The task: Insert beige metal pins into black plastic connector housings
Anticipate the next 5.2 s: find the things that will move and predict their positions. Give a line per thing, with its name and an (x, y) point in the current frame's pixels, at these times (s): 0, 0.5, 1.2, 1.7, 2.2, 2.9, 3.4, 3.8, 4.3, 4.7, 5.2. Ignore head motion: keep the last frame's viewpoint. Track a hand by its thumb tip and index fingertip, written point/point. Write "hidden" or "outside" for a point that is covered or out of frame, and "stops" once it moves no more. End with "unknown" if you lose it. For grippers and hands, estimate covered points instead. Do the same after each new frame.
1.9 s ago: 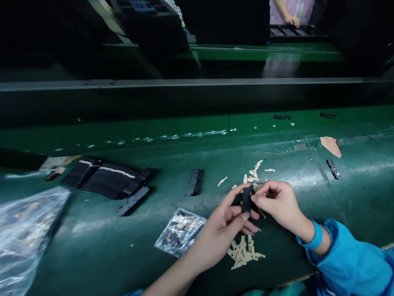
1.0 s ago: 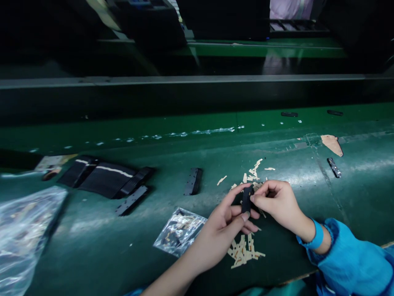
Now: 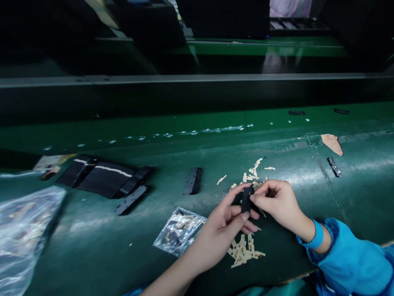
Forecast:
left hand: (251, 212)/(248, 185) (252, 212)/(249, 185) (250, 212)/(249, 186) (249, 213)/(249, 187) (246, 216)/(248, 187) (245, 215)/(250, 189) (249, 214)/(251, 188) (250, 216)/(250, 187) (250, 202)/(248, 217) (249, 204)/(246, 217) (249, 210)/(243, 221)
right hand: (252, 198)/(256, 200) (251, 199)/(256, 199) (252, 198)/(254, 201) (255, 197)/(257, 209) (257, 197)/(260, 211) (259, 198)/(257, 203) (256, 196)/(259, 199) (246, 208)/(256, 207) (248, 202)/(255, 208) (248, 207)/(254, 209) (246, 207)/(256, 209)

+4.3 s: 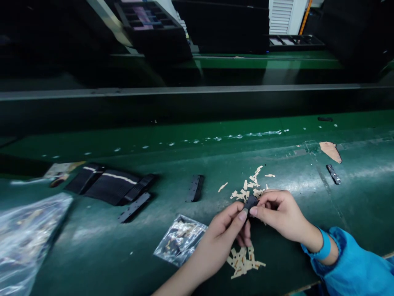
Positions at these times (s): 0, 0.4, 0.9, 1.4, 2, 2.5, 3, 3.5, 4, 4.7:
black plastic connector housing: (250, 205) (250, 208) (250, 213) (251, 217) (253, 217) (255, 218) (252, 213) (251, 211) (294, 201) (359, 171)
left hand: (251, 209)/(248, 225) (250, 211)/(247, 225) (250, 217)/(244, 229) (252, 220)/(245, 232) (252, 220)/(245, 233) (253, 225)/(244, 238) (248, 216)/(246, 233) (250, 213)/(243, 233) (253, 216)/(253, 208) (242, 212)/(246, 214)
right hand: (249, 210)/(256, 216) (249, 215)/(254, 217) (247, 215)/(257, 216) (258, 211)/(261, 207) (261, 204)/(264, 209) (254, 214)/(263, 210) (256, 220)/(258, 212) (252, 223)/(248, 201) (292, 206)/(296, 199) (277, 230)/(273, 223)

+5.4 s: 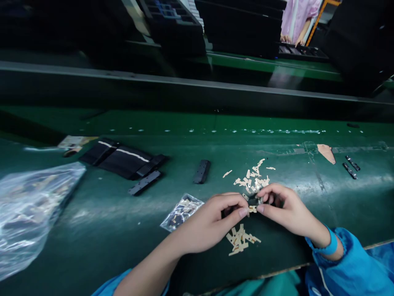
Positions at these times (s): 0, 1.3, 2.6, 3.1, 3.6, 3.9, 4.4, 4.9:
small black and gold contact strip: (252, 206) (247, 194) (248, 195) (249, 201) (248, 197) (253, 208) (252, 195) (251, 194)
left hand: (249, 208)/(246, 223) (240, 197)/(249, 197) (244, 198)/(248, 204) (244, 202)/(250, 209) (242, 199)/(249, 204) (246, 200)/(247, 185) (248, 198)/(250, 203) (246, 198)/(249, 203)
right hand: (256, 209)/(257, 206) (251, 196)/(247, 202) (254, 197)/(251, 202) (255, 203)/(250, 210) (261, 191)/(260, 199) (253, 196)/(251, 207) (253, 200)/(254, 203) (253, 197)/(252, 200)

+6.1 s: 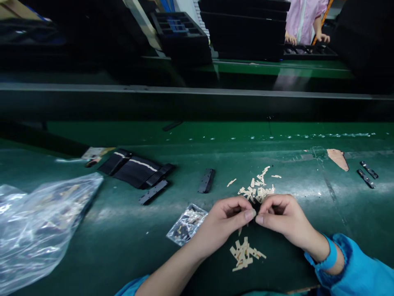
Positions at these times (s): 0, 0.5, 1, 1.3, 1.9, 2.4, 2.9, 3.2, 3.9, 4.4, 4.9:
black plastic connector housing: (206, 181) (206, 181) (196, 176) (201, 178) (250, 195) (256, 200) (258, 202) stops
small black and gold contact strip: (257, 210) (257, 213) (264, 209) (264, 209) (263, 199) (263, 197) (264, 200) stops
left hand: (258, 212)/(253, 220) (244, 194)/(239, 202) (202, 175)/(199, 181) (205, 175)/(203, 173) (255, 202)/(249, 188) (258, 210)/(256, 189) (259, 216)/(260, 191) stops
right hand: (251, 220)/(259, 221) (254, 219)/(260, 220) (260, 210)/(264, 218) (261, 207)/(265, 216) (262, 202)/(265, 199) (264, 203)/(268, 202) stops

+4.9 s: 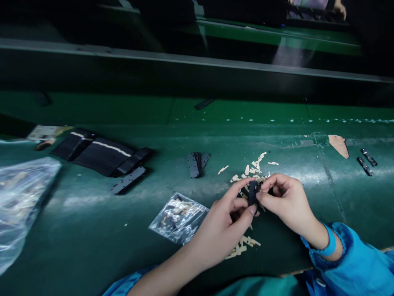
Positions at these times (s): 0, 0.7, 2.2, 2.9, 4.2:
right hand: (259, 196)/(261, 193) (258, 194)/(261, 194) (262, 193)/(263, 196) (261, 193)/(263, 199) (258, 196)/(261, 202)

